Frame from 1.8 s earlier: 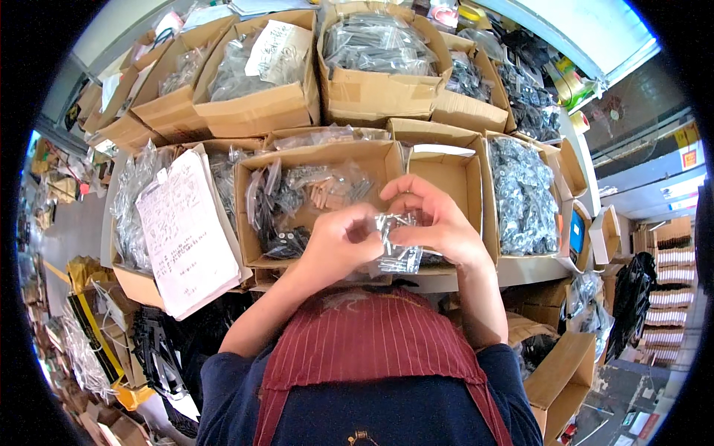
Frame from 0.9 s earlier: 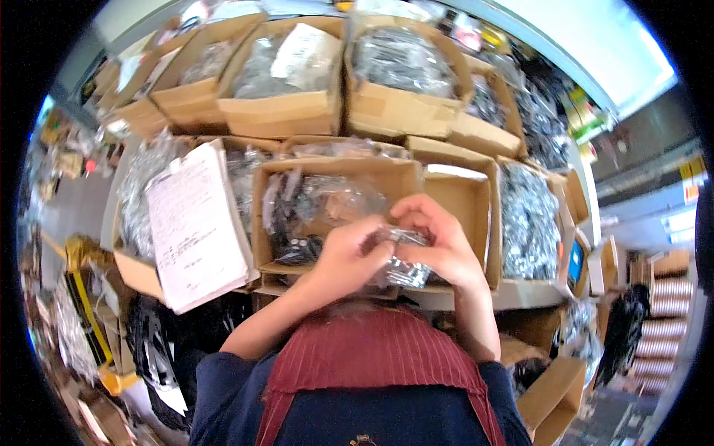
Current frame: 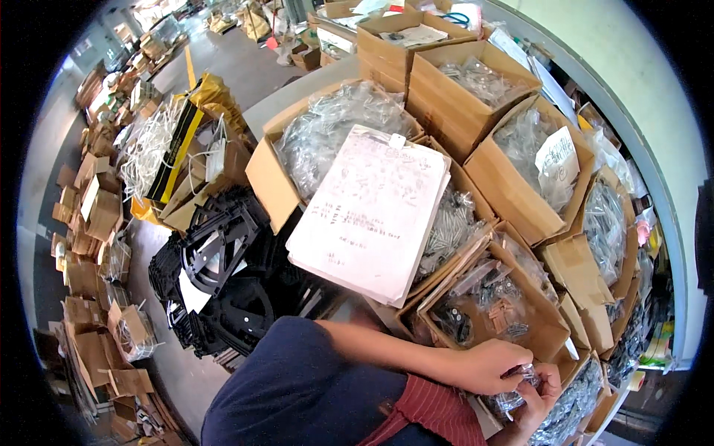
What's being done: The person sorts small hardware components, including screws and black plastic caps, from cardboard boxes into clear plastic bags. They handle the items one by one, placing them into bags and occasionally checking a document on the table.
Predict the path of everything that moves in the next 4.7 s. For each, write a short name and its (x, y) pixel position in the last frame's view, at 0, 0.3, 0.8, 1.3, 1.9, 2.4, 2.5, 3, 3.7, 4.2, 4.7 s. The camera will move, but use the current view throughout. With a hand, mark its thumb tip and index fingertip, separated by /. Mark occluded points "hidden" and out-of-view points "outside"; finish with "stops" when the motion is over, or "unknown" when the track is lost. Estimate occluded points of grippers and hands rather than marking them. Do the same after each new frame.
clear bag of silver screws: (514, 390) (515, 391) (533, 370) (584, 387) (541, 377) stops
clear bag of silver flange nuts: (492, 289) (492, 289) (492, 289) (492, 289) (494, 284) (516, 316) (516, 331) (520, 341) (503, 353) (481, 377) (515, 340)
left hand: (517, 380)/(514, 371) (515, 382)/(520, 371) (510, 367)/(532, 367) (435, 275)/(449, 260) (467, 283)/(482, 276) (473, 318)/(486, 291) (496, 349)/(506, 321) (507, 365)/(513, 347) (498, 375)/(516, 344) (507, 366)/(513, 348) (510, 352)/(519, 321)
right hand: (520, 385)/(532, 375) (522, 386)/(533, 372) (543, 368)/(553, 353) (604, 379)/(609, 369) (489, 309)/(490, 295) (537, 324)/(531, 321) (542, 337)/(533, 330) (512, 375)/(532, 344) (508, 371)/(524, 351) (501, 381)/(506, 364) (541, 366)/(536, 352)

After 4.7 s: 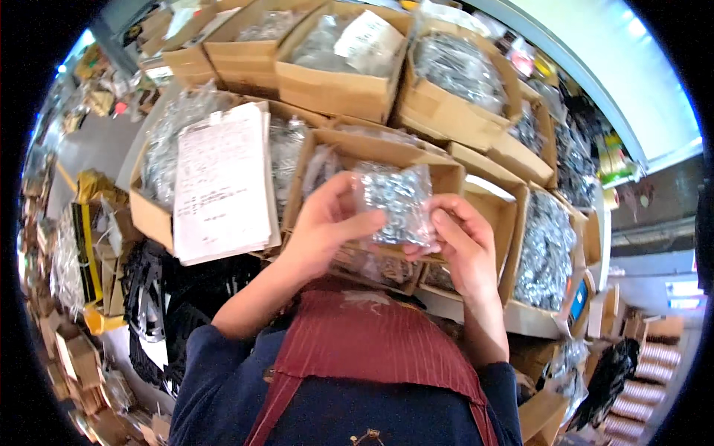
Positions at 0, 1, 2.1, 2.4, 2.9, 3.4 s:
clear bag of silver flange nuts: (395, 206) (408, 212) (410, 214) (410, 216) (411, 217) (404, 223)
left hand: (383, 217)/(379, 184) (381, 209)/(389, 181) (397, 246)/(394, 186) (395, 237)/(398, 190) (394, 225)/(399, 195) (390, 226)/(394, 198)
right hand: (441, 214)/(426, 205) (424, 239)/(434, 195) (418, 235)/(433, 194) (412, 242)/(432, 197) (407, 247)/(431, 203) (413, 246)/(430, 203)

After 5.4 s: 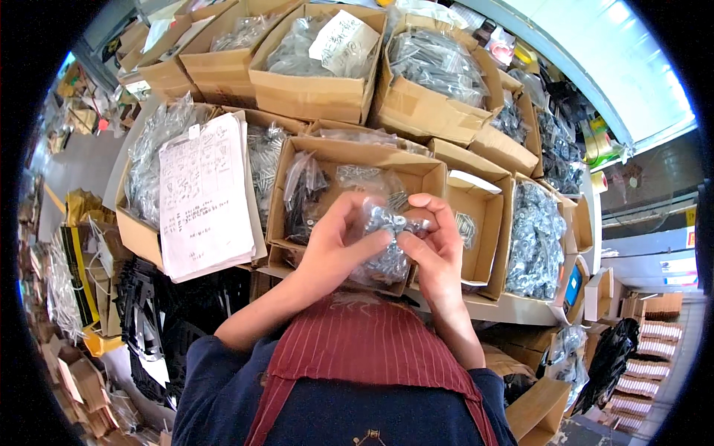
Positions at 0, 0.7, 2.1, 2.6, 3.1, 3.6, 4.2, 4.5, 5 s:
clear bag of silver flange nuts: (386, 240) (384, 246) (383, 251) (382, 253) (383, 256) (387, 236) (389, 218) (391, 216) (398, 217)
left hand: (385, 238)/(381, 206) (373, 224)/(381, 211) (375, 240)/(382, 228) (374, 233)/(380, 226) (383, 238)/(385, 225) (377, 233)/(385, 219) (380, 240)/(384, 197) (379, 232)/(385, 201) (370, 222)/(377, 190)
right hand: (402, 240)/(416, 199) (399, 244)/(416, 200) (392, 254)/(410, 207) (400, 257)/(411, 204) (401, 240)/(415, 201) (420, 218)/(423, 197) (419, 246)/(427, 202) (403, 253)/(423, 201) (414, 248)/(429, 199)

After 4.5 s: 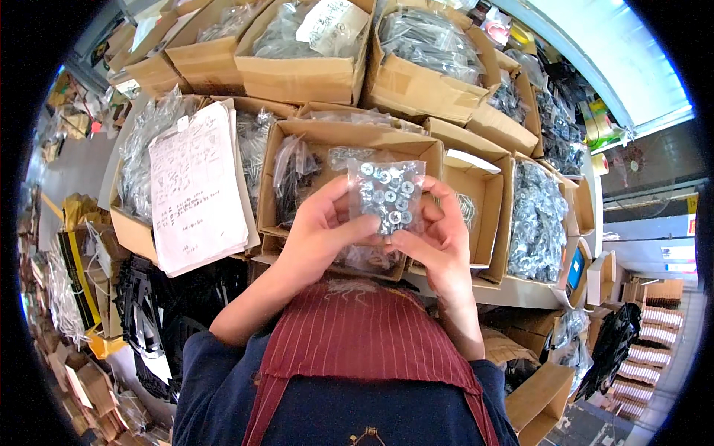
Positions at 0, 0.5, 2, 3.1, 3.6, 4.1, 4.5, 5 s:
clear bag of silver flange nuts: (386, 197) (394, 198) (392, 196) (393, 197) (396, 199) (397, 205) (397, 207) (399, 214)
left hand: (373, 214)/(379, 181) (364, 204)/(371, 171) (387, 227)/(383, 182) (378, 221)/(380, 180) (383, 225)/(384, 180) (383, 227)/(385, 184) (382, 229)/(384, 187) (383, 236)/(387, 191)
right hand: (399, 236)/(420, 180) (411, 231)/(426, 178) (405, 229)/(428, 178) (406, 226)/(428, 178) (400, 221)/(425, 176) (424, 203)/(422, 182) (414, 206)/(417, 186) (412, 201)/(409, 194)

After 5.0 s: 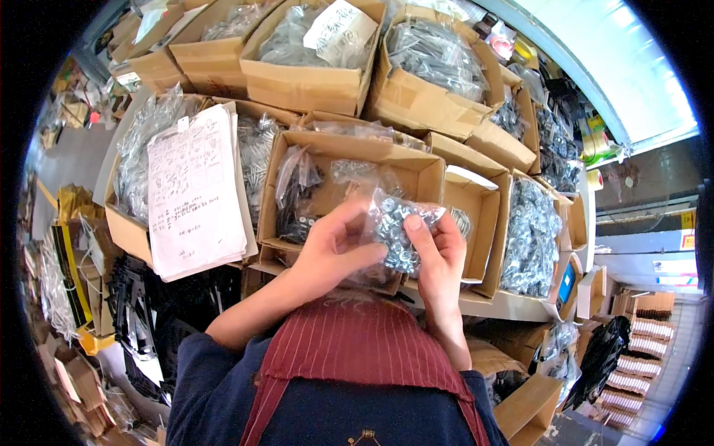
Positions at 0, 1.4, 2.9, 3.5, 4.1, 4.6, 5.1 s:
clear bag of silver flange nuts: (400, 232) (404, 235) (394, 241) (390, 238) (388, 245) (385, 249) (496, 231)
left hand: (384, 253)/(389, 209) (390, 259)/(394, 226) (371, 242)/(390, 221) (377, 226)/(390, 210) (387, 218)/(389, 218) (386, 221)/(392, 223) (300, 169)/(311, 181)
right hand: (413, 220)/(411, 212) (407, 231)/(413, 212) (399, 236)/(405, 217) (401, 233)/(407, 215) (394, 235)/(402, 217) (393, 238)/(399, 219) (514, 232)/(521, 217)

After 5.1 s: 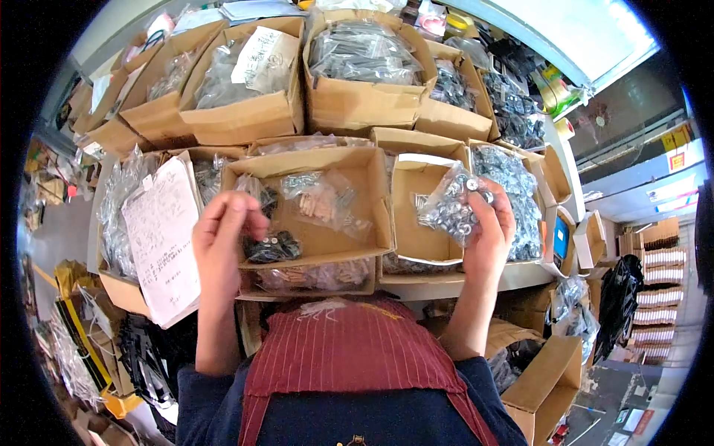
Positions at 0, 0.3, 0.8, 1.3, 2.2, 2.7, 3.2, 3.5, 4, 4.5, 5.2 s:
clear bag of silver flange nuts: (454, 205) (414, 211) stops
clear bag of wooden dowels: (322, 203) (322, 203) (322, 203) (322, 203) (317, 203) (314, 202) (290, 201) (270, 239) (270, 215) (274, 218) (280, 216)
left hand: (238, 201)/(254, 209) (161, 232)/(173, 225) (160, 255)/(141, 243) (168, 219)/(156, 204) (177, 229)/(166, 211) (200, 231)/(191, 209) (226, 222)/(220, 195) (281, 250)/(277, 221) (278, 235)/(276, 208) (273, 242)/(275, 220) (278, 243)/(282, 213)
right hand: (469, 201)/(473, 184) (460, 206)/(461, 192) (390, 198)/(392, 175) (421, 196)/(416, 182) (290, 204)/(286, 184) (333, 210)/(324, 193) (306, 194)/(297, 189) (287, 194)/(285, 192) (296, 226)/(287, 212) (308, 225)/(300, 227) (303, 240)/(302, 240)

